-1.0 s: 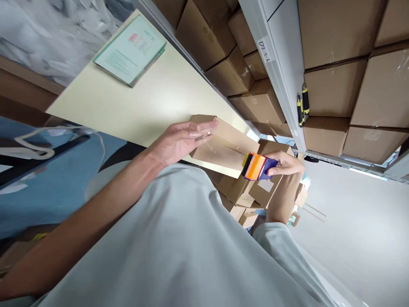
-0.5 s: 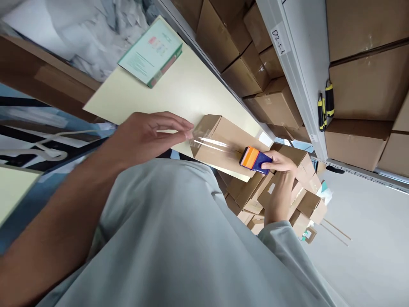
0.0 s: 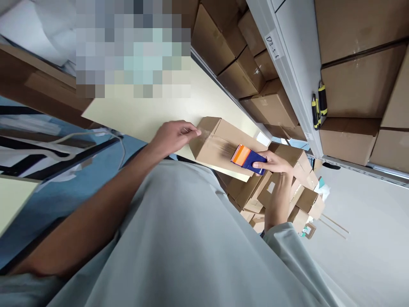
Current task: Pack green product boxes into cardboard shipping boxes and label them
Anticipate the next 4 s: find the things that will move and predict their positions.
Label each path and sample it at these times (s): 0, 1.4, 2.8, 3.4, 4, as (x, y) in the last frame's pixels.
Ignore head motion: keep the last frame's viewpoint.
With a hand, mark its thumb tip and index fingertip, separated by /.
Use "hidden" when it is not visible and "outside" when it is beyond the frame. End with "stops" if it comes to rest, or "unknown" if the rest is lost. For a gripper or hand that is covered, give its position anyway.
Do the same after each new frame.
orange and blue tape dispenser: (249, 159) (253, 163) (282, 173) (273, 166) (281, 170)
long cardboard shipping box: (222, 146) (239, 153) (243, 156) (240, 152) (241, 153)
right hand: (251, 167)/(252, 167) (255, 173)/(258, 172) (283, 180)/(285, 183) (271, 171)/(274, 173) (280, 176)/(280, 177)

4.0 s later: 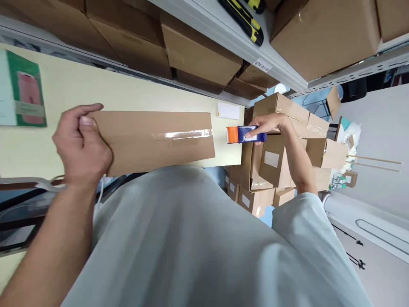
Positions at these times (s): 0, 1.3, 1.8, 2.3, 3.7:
orange and blue tape dispenser: (245, 134) (223, 123) (205, 125) (216, 112) outside
long cardboard shipping box: (157, 141) (143, 142) (113, 135) (101, 136) (121, 131)
left hand: (91, 119)/(98, 106) (111, 136)/(118, 132) (55, 116)/(66, 102) (96, 111)/(93, 82) (50, 118)/(67, 126)
right hand: (241, 142)/(252, 142) (214, 126)/(216, 131) (188, 128)/(194, 131) (203, 118)/(208, 119) (178, 124)/(179, 120)

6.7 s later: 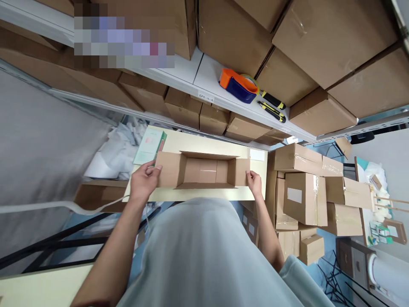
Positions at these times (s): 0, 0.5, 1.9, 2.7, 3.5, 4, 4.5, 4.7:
long cardboard shipping box: (206, 171) (209, 171) outside hidden hidden hidden hidden hidden
left hand: (161, 167)/(159, 162) (170, 167)/(159, 158) outside unknown
right hand: (246, 170)/(247, 179) (243, 170)/(249, 169) outside/(64, 289) outside outside unknown

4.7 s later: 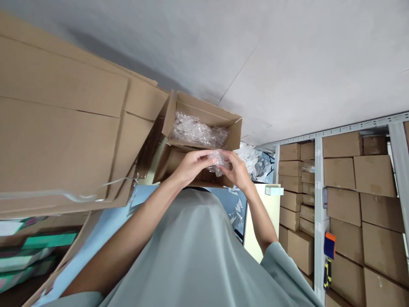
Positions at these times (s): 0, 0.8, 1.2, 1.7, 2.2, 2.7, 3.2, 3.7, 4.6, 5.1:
bubble wrap piece: (217, 162) (213, 170) (213, 170) (204, 161) hidden hidden hidden hidden hidden hidden
bubble wrap piece: hidden hidden hidden hidden (217, 135) (228, 134) (225, 154) (203, 165) (187, 158) (193, 159)
left hand: (221, 159)/(221, 151) (214, 173)/(213, 169) (205, 174)/(208, 168) (205, 149)/(211, 142) (203, 148)/(212, 141) (222, 147)/(222, 123) (223, 152)/(223, 149) (191, 168)/(202, 163) (173, 157)/(176, 147) (199, 128)/(200, 120)
right hand: (217, 166)/(217, 153) (216, 176)/(214, 169) (218, 172)/(215, 169) (227, 136)/(223, 134) (218, 132)/(219, 132) (236, 136)/(232, 135) (223, 159)/(226, 152) (201, 174)/(205, 164) (198, 156)/(202, 167) (214, 125)/(217, 124)

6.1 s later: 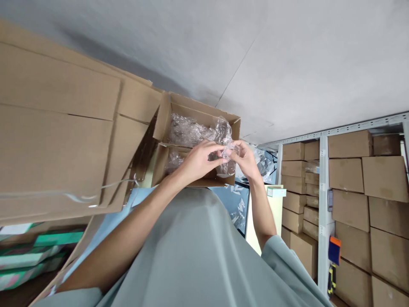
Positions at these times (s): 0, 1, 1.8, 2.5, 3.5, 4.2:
long cardboard shipping box: (194, 167) (194, 167) (194, 167) (195, 170) (247, 211) (277, 237)
bubble wrap piece: (177, 162) (177, 162) (177, 162) (177, 162) (253, 206) (290, 237)
bubble wrap piece: (224, 149) (213, 173) (212, 175) (211, 170) (263, 218) (290, 249)
left hand: (227, 159)/(227, 152) (214, 187)/(218, 167) (211, 173)/(216, 168) (163, 168)/(159, 153) (238, 198)/(239, 186) (287, 224)/(287, 217)
right hand: (226, 149)/(227, 145) (209, 169)/(212, 167) (214, 178)/(212, 175) (233, 175)/(238, 168) (275, 242)/(271, 243) (293, 275)/(287, 274)

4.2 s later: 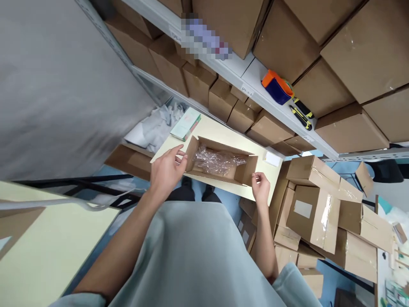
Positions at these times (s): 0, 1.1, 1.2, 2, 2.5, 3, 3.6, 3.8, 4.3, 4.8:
green product box: (186, 124) (186, 124) (186, 124) (186, 124) (186, 124) (197, 132) (218, 146) (221, 155) (218, 156) (218, 156)
bubble wrap piece: (208, 159) (209, 154) (210, 154) (207, 152) (202, 150) stops
left hand: (184, 156)/(184, 147) (198, 145)/(205, 149) (199, 146)/(208, 147) (212, 156)/(218, 153) (178, 131)/(168, 120) unknown
right hand: (253, 174)/(252, 176) (228, 156)/(232, 156) (227, 157)/(230, 155) (221, 163)/(222, 158) (194, 115)/(195, 112) (199, 111)/(199, 104) (238, 159)/(236, 135) (235, 167)/(238, 151) (244, 167)/(247, 155) (250, 170)/(248, 173)

